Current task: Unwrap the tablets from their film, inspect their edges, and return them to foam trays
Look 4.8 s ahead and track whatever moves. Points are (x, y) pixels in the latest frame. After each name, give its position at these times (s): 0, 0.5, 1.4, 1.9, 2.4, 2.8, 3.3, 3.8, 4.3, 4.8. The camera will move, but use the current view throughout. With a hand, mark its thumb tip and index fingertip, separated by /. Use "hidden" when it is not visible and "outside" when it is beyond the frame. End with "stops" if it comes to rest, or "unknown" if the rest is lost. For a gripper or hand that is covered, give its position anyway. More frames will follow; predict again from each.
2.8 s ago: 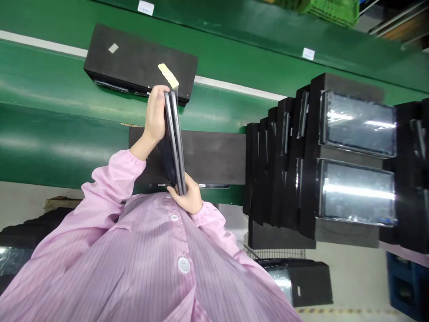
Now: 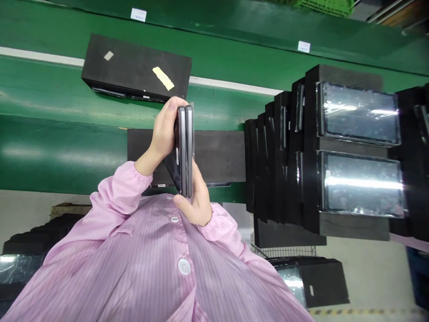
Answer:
grey tablet: (189, 152) (203, 150) (186, 153) (181, 140) (189, 148) (195, 153) (205, 161) (177, 151) (174, 145) (172, 143)
grey tablet: (180, 152) (193, 151) (178, 161) (176, 143) (180, 153) (183, 158) (188, 163) (161, 162) hidden hidden
clear plastic film: hidden hidden hidden hidden hidden hidden hidden (174, 152) (176, 147) (141, 170)
left hand: (169, 99)/(186, 116) (186, 101)/(196, 118) (151, 103)/(164, 118) unknown
right hand: (171, 197)/(187, 153) (190, 183)/(195, 155) unknown

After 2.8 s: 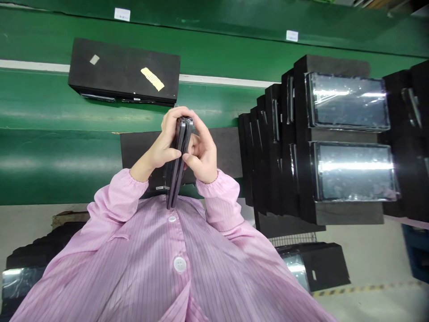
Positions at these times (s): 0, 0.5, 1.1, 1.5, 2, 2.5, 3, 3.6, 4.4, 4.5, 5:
grey tablet: (182, 161) (192, 168) (166, 158) (166, 148) (164, 147) (161, 145) (173, 155) (214, 150) (202, 153) stops
grey tablet: (176, 162) (181, 167) (152, 168) hidden hidden hidden (175, 160) (154, 155) (168, 144) (175, 150) (177, 149)
clear plastic film: hidden hidden (167, 155) (170, 149) (136, 175) (163, 145) (174, 152) hidden hidden hidden hidden
clear plastic film: hidden hidden hidden hidden hidden hidden hidden (152, 154) (156, 147) (107, 184) (112, 179)
left hand: (183, 157)/(192, 114) (190, 152)/(197, 126) (148, 151)/(164, 129) (163, 170)/(161, 157) unknown
right hand: (178, 152)/(188, 114) (189, 144)/(192, 121) (174, 147)/(165, 153) (191, 145)/(190, 145) (141, 201)/(141, 205) (188, 145)/(188, 145) (203, 153)/(201, 161) (201, 167)/(201, 159) (155, 181)/(151, 184) (132, 224)/(131, 226) (155, 205)/(154, 206)

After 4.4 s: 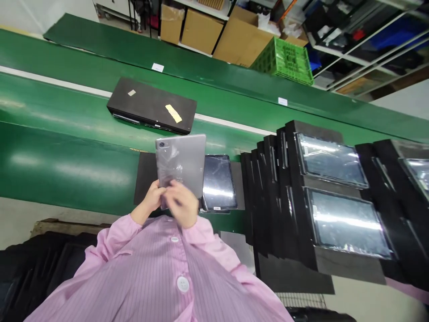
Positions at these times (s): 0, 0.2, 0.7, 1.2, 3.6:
grey tablet: (182, 167) (187, 174) (191, 173) (181, 178) hidden
clear plastic film: (174, 168) (125, 192) (135, 188) (180, 175) hidden
stack of black foam trays with tablets: (318, 199) (318, 199) (318, 199) (318, 199) (358, 208)
right hand: (168, 198)/(164, 200) (141, 237)/(139, 238) (168, 220)/(168, 221) (197, 182)/(193, 178) outside/(404, 288)

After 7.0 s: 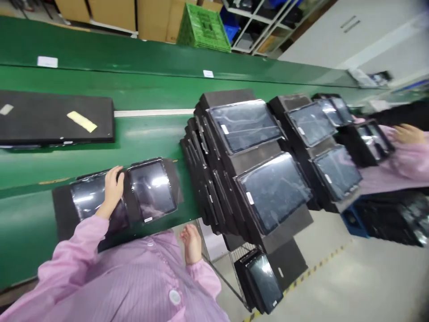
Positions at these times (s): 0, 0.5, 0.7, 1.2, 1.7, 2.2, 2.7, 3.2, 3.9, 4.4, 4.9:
clear plastic film: (96, 200) (96, 200) (96, 200) (95, 206) (44, 287) (31, 270) (50, 240) (98, 200) stops
clear plastic film: (152, 190) (152, 190) (152, 190) (152, 190) (152, 190) (152, 190) (152, 190) (152, 190) (152, 190) (149, 185) (143, 206)
left hand: (123, 173)/(125, 166) (104, 233)/(84, 218) (109, 237)/(98, 219) (103, 236)/(86, 225) (102, 236)/(67, 234) (100, 236)/(63, 233) (97, 238)/(68, 226) (116, 224)/(116, 207) (146, 215)/(145, 217) (138, 228)/(144, 221) (137, 227)/(147, 219)
right hand: (189, 222)/(189, 228) (153, 191)/(167, 179) (133, 185)/(136, 173) (105, 193)/(104, 196) outside (10, 315)/(14, 307) (61, 229)/(63, 228) (162, 168)/(161, 159) (176, 207)/(173, 206) (150, 204)/(147, 196) (164, 211)/(161, 212)

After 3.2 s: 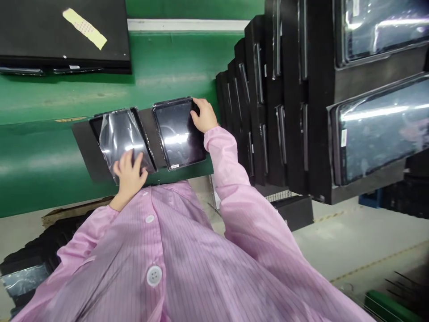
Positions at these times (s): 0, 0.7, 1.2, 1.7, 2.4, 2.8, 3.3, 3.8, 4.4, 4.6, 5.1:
grey tablet: (122, 143) (122, 143) (122, 143) (122, 143) (127, 146) (114, 152) (110, 155) (123, 157) (122, 151) (112, 162) (100, 173)
grey tablet: (180, 133) (180, 133) (180, 133) (180, 133) (179, 137) (141, 148) (143, 146) (130, 148) (131, 155) (124, 163) (118, 165)
clear plastic film: (123, 143) (120, 145) (120, 145) (120, 145) (128, 147) (114, 144) (110, 146) hidden hidden hidden hidden
clear plastic film: (180, 133) (180, 133) (178, 131) (172, 153) (179, 137) (139, 147) (143, 144) (128, 149) hidden hidden hidden
left hand: (144, 169)/(142, 154) (174, 163)/(172, 165) (166, 174)/(171, 169) (164, 174)/(173, 167) (124, 166)/(99, 158) (120, 161)/(109, 156) (108, 145)/(110, 149) (93, 134)/(114, 139) unknown
right hand: (192, 113)/(190, 100) (207, 157)/(202, 156) (179, 152)/(175, 144) (196, 159)/(191, 161) (196, 153)/(197, 156) (158, 171)/(160, 167) (163, 178)/(165, 173) (149, 172)/(150, 168) (135, 168)/(139, 150) (125, 180)/(127, 160) (120, 202)/(110, 160)

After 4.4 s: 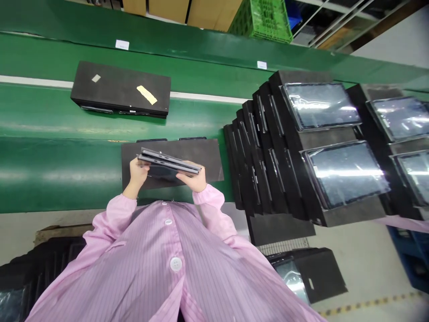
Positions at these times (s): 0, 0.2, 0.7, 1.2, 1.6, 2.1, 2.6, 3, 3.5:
grey tablet: (170, 160) (165, 165) (168, 166) (168, 170) (170, 163) (178, 158) (173, 165) (171, 165) (172, 161)
right hand: (174, 174)/(175, 164) (168, 180)/(168, 169) (170, 190)/(166, 163) (171, 179)/(166, 163) (168, 176)/(167, 156) (183, 168)/(179, 151) (176, 178)/(171, 159) (175, 175)/(169, 159) (176, 170)/(168, 156)

